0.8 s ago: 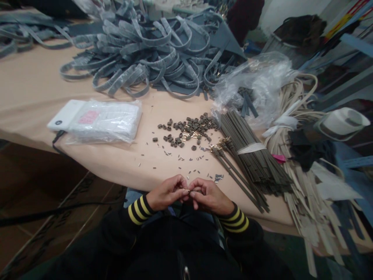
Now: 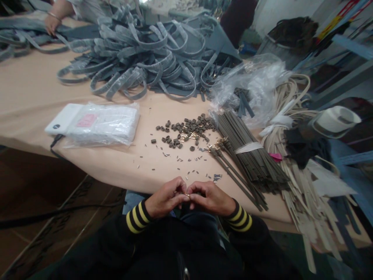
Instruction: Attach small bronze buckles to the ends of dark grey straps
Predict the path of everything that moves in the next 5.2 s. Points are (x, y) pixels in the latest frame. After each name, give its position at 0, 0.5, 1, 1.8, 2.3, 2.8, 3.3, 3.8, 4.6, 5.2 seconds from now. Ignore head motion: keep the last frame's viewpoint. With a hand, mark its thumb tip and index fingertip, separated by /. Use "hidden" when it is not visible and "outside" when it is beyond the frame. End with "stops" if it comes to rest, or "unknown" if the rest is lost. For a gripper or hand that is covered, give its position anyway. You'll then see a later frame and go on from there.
dark grey strap: (195, 198) (190, 196) (187, 196) (187, 169) (191, 166) (188, 166) (193, 162) (195, 161) (199, 162) (202, 164)
small bronze buckle: (187, 195) (183, 193) (182, 193) (178, 173) (176, 172) (175, 172) (176, 172) (176, 172) (176, 173) (177, 176)
left hand: (189, 198)/(184, 195) (182, 194)/(180, 190) (181, 193)/(178, 190) (184, 172)/(180, 177) (182, 171)/(177, 176) (182, 171)/(177, 175) (181, 171)/(178, 175) (181, 172)/(177, 175) (181, 172)/(178, 176) (182, 175)/(178, 179)
right hand: (188, 198)/(187, 197) (190, 195)/(191, 195) (187, 194)/(191, 199) (189, 163)/(189, 160) (192, 150)/(192, 150) (192, 157)/(195, 159) (185, 168)/(191, 171) (187, 172)/(189, 173) (188, 174)/(187, 168) (189, 173)/(189, 171)

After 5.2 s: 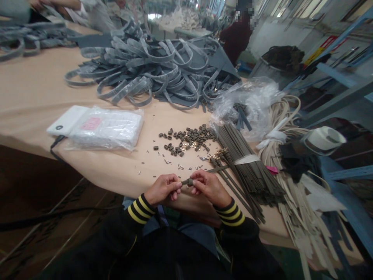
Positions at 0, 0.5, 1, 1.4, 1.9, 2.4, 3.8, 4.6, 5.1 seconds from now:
dark grey strap: (204, 173) (204, 174) (208, 175) (208, 174) (207, 171) (206, 171) (203, 183) (228, 176) hidden
small bronze buckle: (179, 184) (179, 184) (181, 185) (182, 184) (178, 183) (177, 182) (176, 184) (216, 153) hidden
left hand: (185, 184)/(180, 187) (185, 183)/(180, 187) (187, 187)/(189, 180) (190, 190)/(187, 184) (187, 184)/(184, 182) (184, 182)/(184, 183) (184, 184)/(183, 188) (192, 172)/(192, 167) (191, 174)/(193, 173)
right hand: (191, 182)/(191, 180) (189, 183)/(185, 182) (189, 183)/(190, 189) (189, 182)/(190, 187) (189, 181)/(190, 187) (189, 179)/(188, 183) (190, 185)/(194, 192) (222, 158)/(223, 162) (227, 145)/(227, 145)

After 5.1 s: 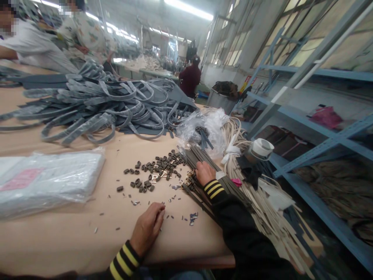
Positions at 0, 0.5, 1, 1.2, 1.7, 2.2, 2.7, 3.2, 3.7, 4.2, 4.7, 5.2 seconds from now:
dark grey strap: (201, 163) (180, 206) (161, 245) (159, 241) (159, 244) (161, 247) (205, 220) (158, 242) (157, 245) (160, 240) (164, 229) (160, 231)
left hand: (163, 213)/(166, 210) (150, 206)/(157, 205) (144, 219)/(142, 227) (154, 227)/(151, 239) (153, 225)/(148, 235) (142, 218)/(137, 228) (156, 234)/(152, 249) (149, 220)/(146, 236) (154, 225)/(152, 233) (154, 235)/(159, 235) (140, 232)/(147, 227) (150, 219)/(151, 223)
right hand: (197, 169)/(197, 168) (184, 207)/(188, 208) (163, 247)/(165, 243) (154, 238)/(156, 239) (154, 243)/(156, 241) (157, 245)/(155, 236) (199, 211)/(198, 224) (156, 249)/(158, 248) (152, 244)/(151, 244) (153, 236)/(154, 236) (160, 227)/(161, 226) (156, 232)/(158, 232)

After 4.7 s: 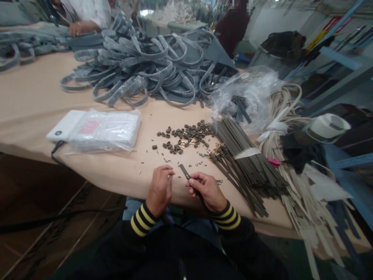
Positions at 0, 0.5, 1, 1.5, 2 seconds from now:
dark grey strap: (191, 182) (187, 183) (185, 183) (184, 177) (185, 177)
left hand: (172, 179)/(178, 177) (180, 172)/(180, 176) (175, 173)/(176, 171) (169, 163)/(171, 164) (155, 153)/(155, 152)
right hand: (188, 180)/(189, 180) (184, 183)/(185, 184) (186, 183)/(182, 182) (182, 177)/(185, 181) (180, 175)/(184, 178)

